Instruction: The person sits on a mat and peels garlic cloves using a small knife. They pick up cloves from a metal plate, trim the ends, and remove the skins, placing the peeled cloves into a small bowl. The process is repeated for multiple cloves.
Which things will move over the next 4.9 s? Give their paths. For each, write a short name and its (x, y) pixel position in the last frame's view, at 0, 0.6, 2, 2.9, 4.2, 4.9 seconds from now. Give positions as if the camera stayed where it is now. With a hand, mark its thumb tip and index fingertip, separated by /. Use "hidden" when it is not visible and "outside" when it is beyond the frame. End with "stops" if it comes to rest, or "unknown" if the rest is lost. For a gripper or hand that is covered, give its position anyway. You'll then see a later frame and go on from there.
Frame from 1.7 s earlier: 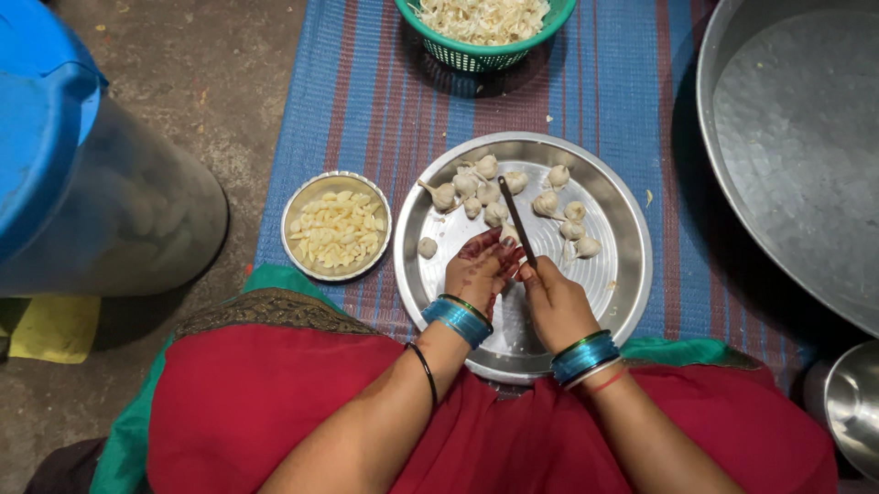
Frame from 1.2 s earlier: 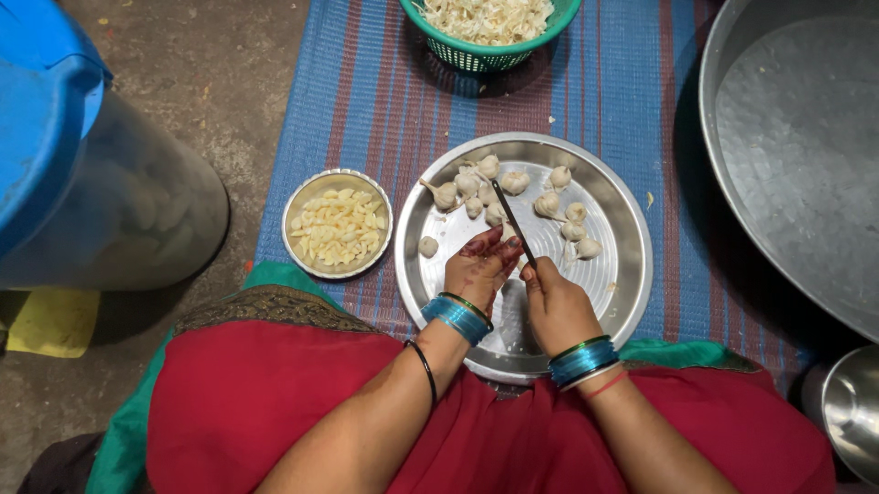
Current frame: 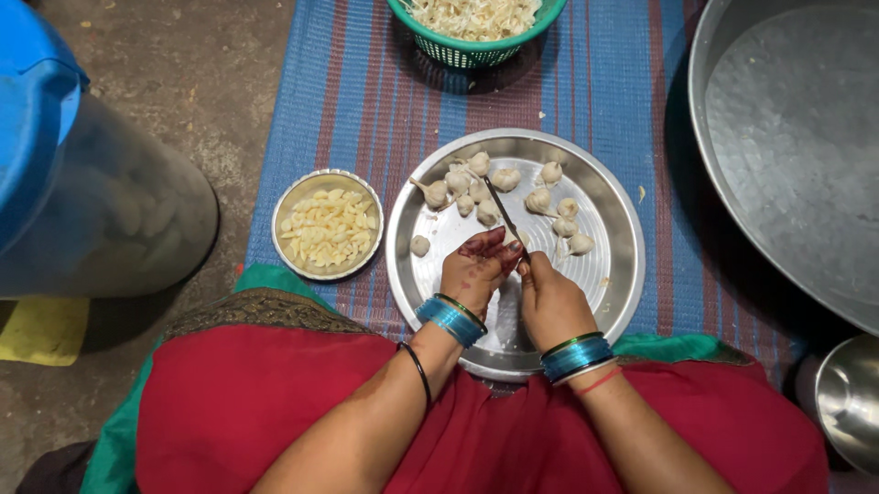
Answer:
small knife with yellow handle: (522, 248) (530, 254) (523, 250) (532, 254) (529, 248) (575, 246)
left hand: (510, 251)/(504, 233) (514, 250)/(516, 232) (502, 244)/(499, 225) (511, 250)/(510, 225) (519, 256)/(522, 235) (517, 252)/(525, 234)
right hand: (522, 267)/(530, 267) (525, 267)/(516, 282) (524, 270)/(529, 270) (526, 265)/(515, 281) (527, 269)/(533, 269) (538, 259)/(546, 252)

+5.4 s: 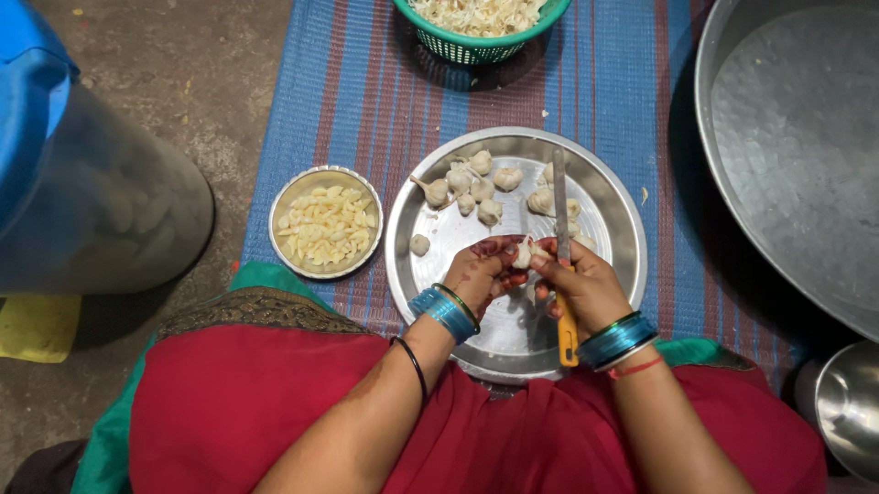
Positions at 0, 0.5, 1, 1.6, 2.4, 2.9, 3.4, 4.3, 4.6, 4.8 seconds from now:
small knife with yellow handle: (563, 252) (551, 258) (561, 257) (536, 255) (553, 251) (553, 254) (529, 258) (550, 255) (564, 247) (562, 250)
garlic bulb: (525, 255) (526, 259) (522, 264) (528, 270) (526, 267) (523, 266) (520, 276) (532, 266) stops
left hand: (513, 251)/(523, 241) (512, 259)/(516, 249) (510, 259)/(523, 250) (516, 265)/(522, 261) (515, 257)/(522, 251) (515, 255)/(522, 251) (510, 269)/(510, 269) (518, 262)/(519, 257) (513, 259)/(520, 257) (492, 251)/(509, 255)
right hand: (538, 261)/(537, 253) (528, 271)/(527, 262) (529, 277)/(534, 271) (520, 285)/(523, 276) (526, 272)/(527, 271) (528, 270)/(530, 267) (526, 284)/(535, 276) (520, 276)/(529, 262) (532, 269)/(531, 254) (536, 261)/(529, 254)

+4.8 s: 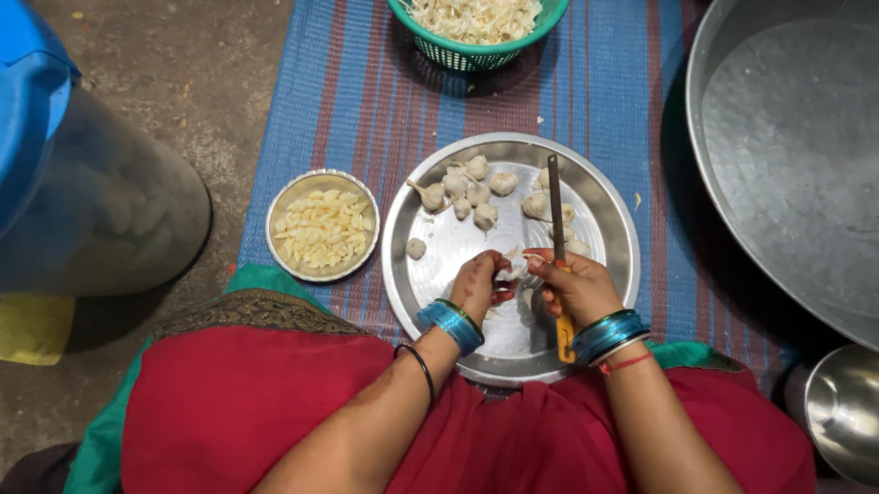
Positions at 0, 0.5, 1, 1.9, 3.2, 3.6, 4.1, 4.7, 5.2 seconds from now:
left hand: (489, 255)/(506, 259) (497, 258)/(512, 273) (493, 249)/(501, 255) (499, 255)/(508, 267) (516, 261)/(508, 250) (511, 258)/(508, 250) (516, 255)/(521, 243) (522, 262)/(526, 256) (510, 252)/(518, 245)

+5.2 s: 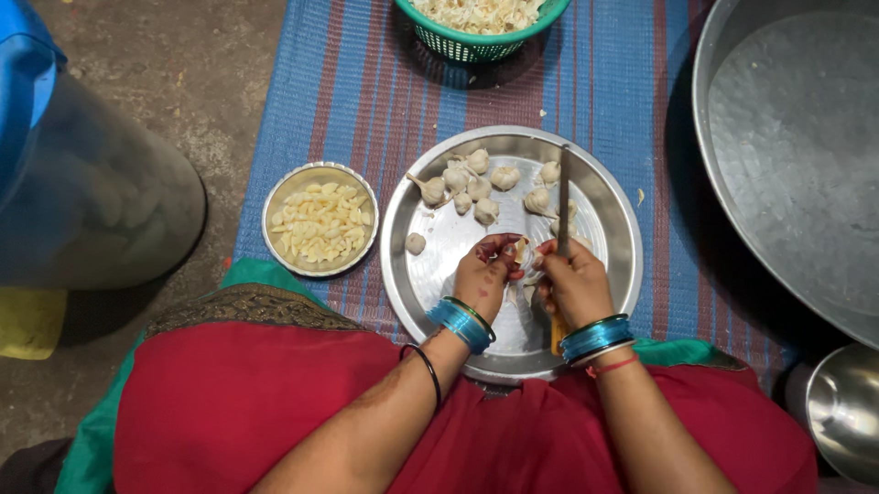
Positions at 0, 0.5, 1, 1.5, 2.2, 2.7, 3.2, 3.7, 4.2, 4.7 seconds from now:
small knife with yellow handle: (563, 247) (570, 244) (573, 241) (587, 242) (570, 245) (566, 246) (571, 244) (562, 246) (567, 246) (578, 239)
left hand: (511, 247)/(520, 240) (506, 247)/(512, 234) (517, 258)/(519, 242) (529, 258)/(535, 254) (504, 246)/(510, 236) (518, 248)/(522, 244) (527, 252)/(527, 246) (525, 250)/(525, 247) (522, 249)/(525, 242) (510, 241)/(518, 238)
right hand: (544, 256)/(542, 253) (542, 250)/(540, 245) (546, 248)/(539, 242) (571, 241)/(561, 236) (538, 256)/(536, 253) (534, 257)/(538, 247) (539, 262)/(541, 256) (533, 263)/(541, 258) (533, 260)/(538, 255) (548, 253)/(546, 248)

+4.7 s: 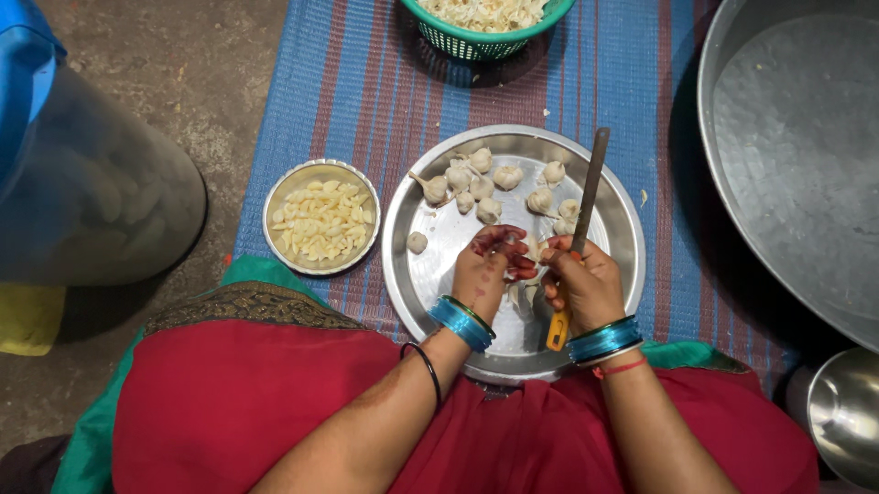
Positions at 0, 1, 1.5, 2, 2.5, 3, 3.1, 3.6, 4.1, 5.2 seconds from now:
small knife with yellow handle: (580, 239) (570, 245) (569, 249) (561, 250) (552, 246) (537, 240) (553, 235) (596, 216) (617, 213) (546, 236)
garlic bulb: (544, 252) (537, 250) (540, 248) (545, 264) hidden hidden hidden hidden hidden (515, 256)
bunch of garlic skins: hidden hidden hidden (476, 258) (496, 257) (509, 270) (510, 260) outside hidden hidden
left hand: (511, 241)/(519, 237) (526, 254)/(524, 246) (522, 250)/(527, 243) (463, 233)/(482, 234) (479, 230)/(506, 222) (508, 255)/(524, 245) (501, 250)/(515, 238) outside (507, 236)/(509, 220) (506, 251)/(505, 246)
right hand: (549, 253)/(548, 248) (549, 248)/(542, 246) (554, 247)/(544, 246) (543, 269)/(540, 267) (520, 273)/(523, 244) (526, 266)/(524, 247) (534, 257)/(536, 233) (566, 224)/(561, 214) (586, 218)/(582, 209) (515, 268)/(518, 256)

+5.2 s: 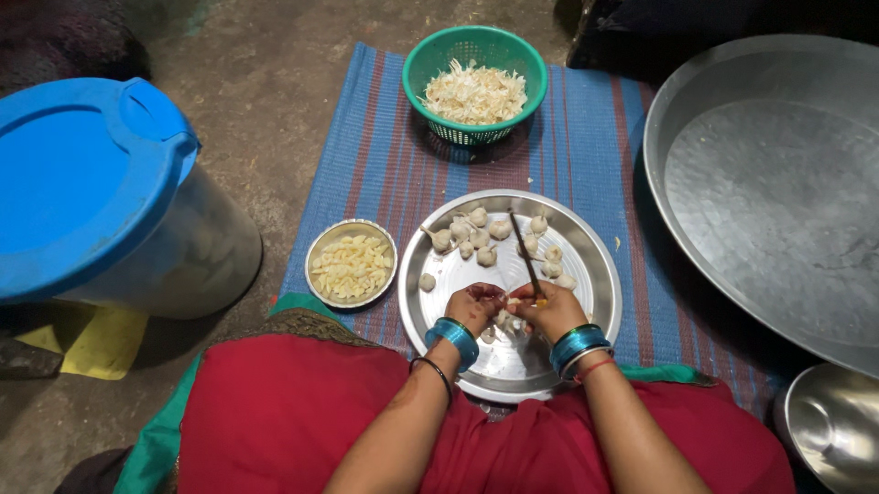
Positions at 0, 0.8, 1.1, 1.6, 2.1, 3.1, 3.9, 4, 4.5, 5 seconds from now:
small knife with yellow handle: (534, 281) (515, 282) (515, 279) (523, 275) (543, 276) (569, 308) (595, 333) (596, 346) (590, 348) (554, 351)
left hand: (504, 300)/(503, 296) (496, 289)/(498, 284) (499, 284)/(500, 280) (462, 261)/(460, 253) (465, 99)/(448, 81) (477, 319)/(478, 307) (564, 382)/(542, 373) (556, 391)/(532, 381) (528, 412)/(508, 375) (515, 387)/(509, 382)
right hand: (510, 309)/(512, 300) (510, 303)/(509, 306) (518, 293)/(510, 305) (512, 296)/(509, 297) (532, 292)/(531, 292) (564, 328)/(564, 316) (596, 349)/(580, 354) (594, 361)/(580, 364) (581, 376)/(575, 370) (558, 369)/(553, 368)

